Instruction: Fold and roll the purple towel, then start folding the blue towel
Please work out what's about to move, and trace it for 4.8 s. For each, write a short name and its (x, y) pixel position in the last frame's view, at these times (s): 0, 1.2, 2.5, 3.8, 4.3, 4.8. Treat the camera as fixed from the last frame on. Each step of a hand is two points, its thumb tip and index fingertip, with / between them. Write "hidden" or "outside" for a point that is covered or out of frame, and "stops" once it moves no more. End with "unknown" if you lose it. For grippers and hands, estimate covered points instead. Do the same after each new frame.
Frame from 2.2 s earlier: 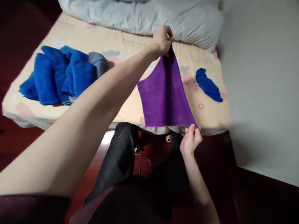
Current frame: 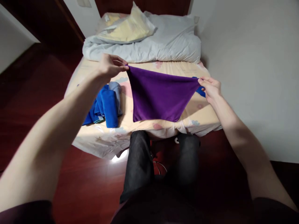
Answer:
purple towel: (160, 95) (159, 110) (157, 115) (157, 111) stops

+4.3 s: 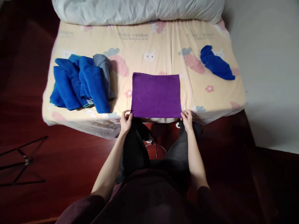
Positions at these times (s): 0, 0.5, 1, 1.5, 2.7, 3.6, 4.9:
left hand: (133, 114)/(131, 112) (133, 114)/(132, 112) (133, 109)/(131, 110) (131, 106)/(131, 109) (132, 107)/(131, 108) (132, 107)/(130, 106) (136, 114)/(139, 107)
right hand: (181, 113)/(183, 113) (178, 113)/(180, 113) (180, 108)/(183, 109) (181, 105)/(182, 106) (180, 103)/(182, 105) (180, 103)/(182, 104) (181, 111)/(176, 105)

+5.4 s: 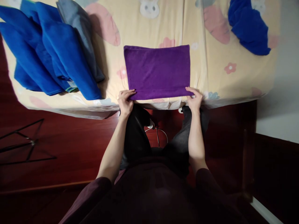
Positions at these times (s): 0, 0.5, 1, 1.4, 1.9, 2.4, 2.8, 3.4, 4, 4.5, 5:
purple towel: (158, 73) (158, 72) (158, 73) (158, 73) (158, 72) (158, 71) (158, 71) (158, 78) (158, 81) stops
left hand: (131, 100)/(136, 93) (131, 99)/(135, 95) (130, 98)/(134, 94) (133, 100)/(133, 94) (134, 98)/(136, 93) (132, 93)/(132, 90) (132, 92)/(131, 90) (127, 92)/(126, 90) (127, 93)/(128, 94) (128, 95)/(128, 96) (130, 96)/(129, 94)
right hand: (189, 97)/(185, 90) (189, 97)/(184, 91) (189, 97)/(183, 92) (188, 97)/(183, 91) (189, 96)/(184, 90) (189, 94)/(186, 87) (188, 90)/(188, 88) (189, 90)/(188, 91) (188, 92)/(189, 94) (188, 92)/(190, 94) (187, 92)/(190, 92)

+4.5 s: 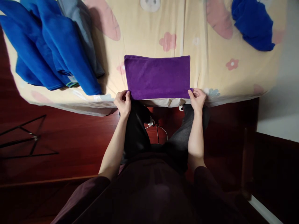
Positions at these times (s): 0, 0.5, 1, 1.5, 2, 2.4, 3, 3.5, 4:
left hand: (128, 91)/(128, 91) (130, 91)/(129, 90) (145, 101)/(145, 92) (139, 100)/(142, 89) (132, 94)/(132, 87) (131, 91)/(129, 88) (126, 89)/(127, 93) (126, 88)/(125, 88) (152, 103)/(154, 93)
right hand: (188, 88)/(190, 90) (188, 89)/(191, 88) (176, 93)/(177, 90) (182, 96)/(178, 88) (186, 93)/(184, 86) (186, 88)/(186, 84) (189, 87)/(188, 85) (189, 86)/(189, 84) (162, 99)/(160, 91)

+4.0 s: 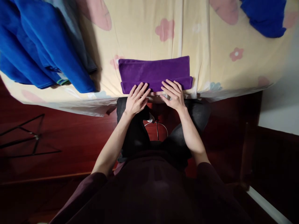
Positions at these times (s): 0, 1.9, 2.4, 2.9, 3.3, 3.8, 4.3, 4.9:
purple towel: (156, 74) (155, 71) (155, 75) (155, 75) (154, 74) (156, 73) (152, 74) (152, 67)
right hand: (160, 95)/(158, 86) (185, 73)/(187, 70) (187, 69)/(185, 74) (187, 68)/(192, 63) (157, 81)/(157, 66) (189, 77)/(182, 65) (175, 74)/(173, 67) (172, 80)/(170, 74)

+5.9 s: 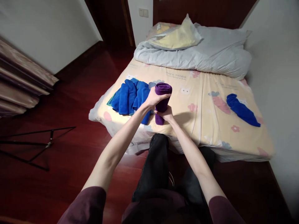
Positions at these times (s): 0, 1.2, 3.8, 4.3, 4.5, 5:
blue towel: (242, 111) (242, 111) (247, 111) (287, 163) (294, 188) outside
left hand: (171, 95)/(166, 90) (171, 97)/(166, 90) (174, 136)/(188, 130) (228, 184)/(237, 180) (234, 210)/(240, 209) outside
right hand: (154, 111)/(159, 107) (154, 110)/(158, 105) (247, 121)/(246, 119) (237, 192)/(236, 189) (243, 216)/(244, 211) outside

